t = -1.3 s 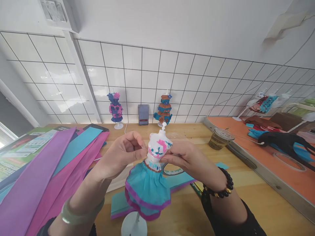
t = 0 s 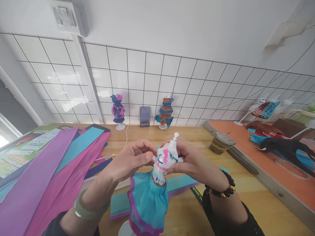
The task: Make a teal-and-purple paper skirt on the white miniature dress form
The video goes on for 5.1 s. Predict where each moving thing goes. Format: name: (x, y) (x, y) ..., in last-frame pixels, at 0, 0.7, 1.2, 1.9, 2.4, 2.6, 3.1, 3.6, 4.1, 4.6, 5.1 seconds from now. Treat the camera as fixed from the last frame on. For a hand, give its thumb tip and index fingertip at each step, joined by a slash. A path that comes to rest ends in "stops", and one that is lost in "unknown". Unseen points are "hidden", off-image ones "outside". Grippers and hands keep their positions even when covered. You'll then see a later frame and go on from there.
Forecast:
white miniature dress form with teal skirt: (156, 185) (155, 167) (159, 153) (154, 148) (147, 149) (147, 150) (149, 155) (150, 157) (153, 169) (159, 163) (157, 163)
left hand: (154, 155)/(156, 154) (149, 148)/(150, 138) (149, 142)/(148, 138) (154, 147)/(152, 137) (151, 144)/(147, 137) (152, 144)/(148, 138) (154, 145)/(145, 138) (153, 145)/(148, 139) (157, 152)/(159, 149) (162, 157)/(165, 144) (162, 153)/(162, 148)
right hand: (162, 171)/(164, 157) (165, 154)/(168, 150) (167, 143)/(174, 147) (164, 145)/(167, 150) (162, 148)/(161, 157) (161, 147)/(162, 156) (163, 144)/(165, 155) (165, 144)/(167, 154) (166, 147)/(168, 155) (163, 148)/(165, 153) (166, 150)/(161, 154)

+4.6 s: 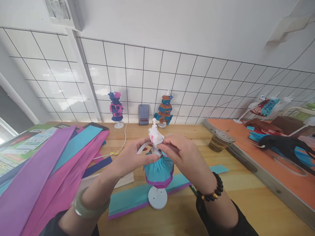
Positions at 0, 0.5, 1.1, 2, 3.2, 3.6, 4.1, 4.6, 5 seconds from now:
white miniature dress form with teal skirt: (158, 162) (155, 161) (151, 153) (150, 166) (155, 189) (157, 190) (160, 173) (163, 144) (157, 145)
roll of white double-sided tape: hidden hidden hidden (175, 164) (184, 179) (184, 182) (189, 173) (187, 159) (175, 163)
left hand: (161, 155)/(164, 142) (161, 151)/(160, 146) (155, 149)/(155, 141) (157, 158)/(157, 154) (160, 188)/(163, 139) (163, 198)/(162, 137) (153, 146)/(153, 127) (178, 189)/(189, 163) (158, 150)/(158, 136)
right hand: (162, 146)/(164, 151) (165, 148)/(160, 152) (177, 165)/(169, 167) (166, 151)/(168, 156) (168, 168)/(166, 160) (168, 171)/(161, 153) (175, 152)/(171, 140) (177, 133)/(179, 128) (168, 139)/(170, 130)

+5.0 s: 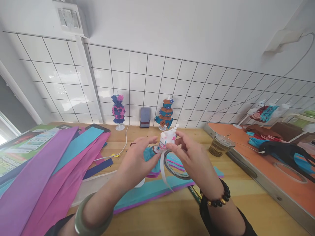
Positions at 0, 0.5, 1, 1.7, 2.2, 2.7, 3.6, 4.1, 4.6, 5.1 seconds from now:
white miniature dress form with teal skirt: (158, 148) (151, 148) (140, 140) (138, 131) (138, 134) (138, 137) (148, 144) (148, 144) (144, 138) (128, 123)
roll of white double-sided tape: (177, 165) (168, 168) (163, 165) (138, 155) (145, 160) stops
yellow and black thread snips: (194, 195) (194, 195) (194, 195) (194, 195) (194, 195) (199, 206) (155, 158) (153, 156) (152, 152) (151, 140)
left hand: (160, 152)/(159, 139) (153, 150)/(150, 130) (145, 143)/(144, 135) (131, 136)/(141, 130) (130, 137)/(141, 133) (131, 139)/(142, 137) (133, 147)/(150, 145) (130, 148)/(147, 146) (131, 143)/(144, 139) (125, 130)/(127, 121)
right hand: (170, 142)/(171, 133) (154, 155)/(163, 156) (157, 155)/(162, 168) (146, 161)/(147, 171) (185, 169)/(184, 172) (214, 214)/(206, 216) (163, 154)/(171, 167) (161, 153)/(172, 165) (161, 151)/(172, 162) (152, 139)/(152, 144)

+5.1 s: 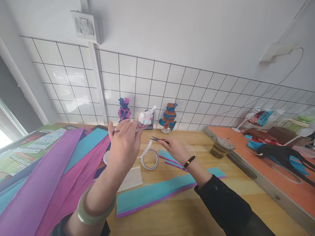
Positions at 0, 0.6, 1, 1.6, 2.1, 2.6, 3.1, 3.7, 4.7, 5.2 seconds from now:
white miniature dress form with teal skirt: (141, 125) (135, 126) (145, 131) (169, 164) (144, 141) (136, 134) (140, 134) (151, 152) (175, 190) (177, 186)
long teal paper strip with purple edge: (167, 189) (167, 189) (167, 189) (167, 189) (167, 189) (167, 189) (178, 182) (189, 180) (213, 181) (209, 176)
yellow and black thread snips: (160, 141) (146, 148) (158, 151) stops
left hand: (139, 131)/(141, 123) (136, 128)/(137, 121) (147, 132)/(147, 124) (175, 147)/(177, 138) (149, 130)/(144, 124) (141, 129)/(137, 122) (143, 130)/(141, 124) (155, 137)/(154, 132) (179, 181)/(188, 183) (182, 182)/(189, 170)
right hand: (161, 140)/(160, 144) (148, 151)/(148, 149) (163, 151)/(161, 151) (177, 146)/(182, 144) (185, 142)/(183, 141) (132, 195)/(127, 189) (132, 193)/(132, 195) (176, 156)/(174, 162) (199, 149)/(177, 144) (194, 148)/(191, 154)

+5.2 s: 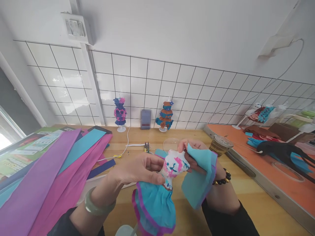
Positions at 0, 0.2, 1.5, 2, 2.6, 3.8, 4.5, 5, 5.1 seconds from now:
white miniature dress form with teal skirt: (162, 187) (165, 190) (177, 172) (176, 176) (169, 173) (168, 172) (157, 156) (144, 149) (145, 149)
long teal paper strip with purple edge: (201, 176) (202, 175) (209, 164) (209, 164) (202, 167) (199, 165) (188, 176) (177, 177) (174, 176)
left hand: (166, 182)/(177, 170) (165, 176)/(175, 162) (156, 170)/(166, 174) (164, 175)/(161, 174) (162, 160)/(165, 163) (149, 154)/(156, 152) (155, 160)/(160, 144) (146, 149)/(150, 137) (147, 150)/(152, 137)
right hand: (182, 147)/(179, 154) (186, 148)/(183, 155) (218, 136)/(200, 140) (204, 140)/(198, 143) (200, 136)/(193, 143) (193, 137)/(189, 140) (181, 132)/(175, 124) (158, 155)/(157, 151) (156, 154)/(159, 157)

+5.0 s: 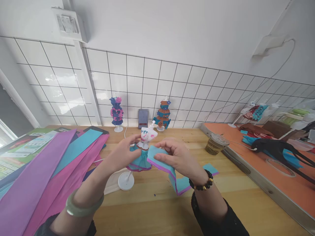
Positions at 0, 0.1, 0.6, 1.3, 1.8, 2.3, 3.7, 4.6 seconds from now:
right hand: (154, 155)/(154, 151) (152, 154)/(156, 157) (151, 148)/(155, 158) (152, 147)/(157, 157) (153, 147)/(156, 156) (153, 147)/(155, 155) (152, 151)/(147, 152) (155, 151)/(147, 152)

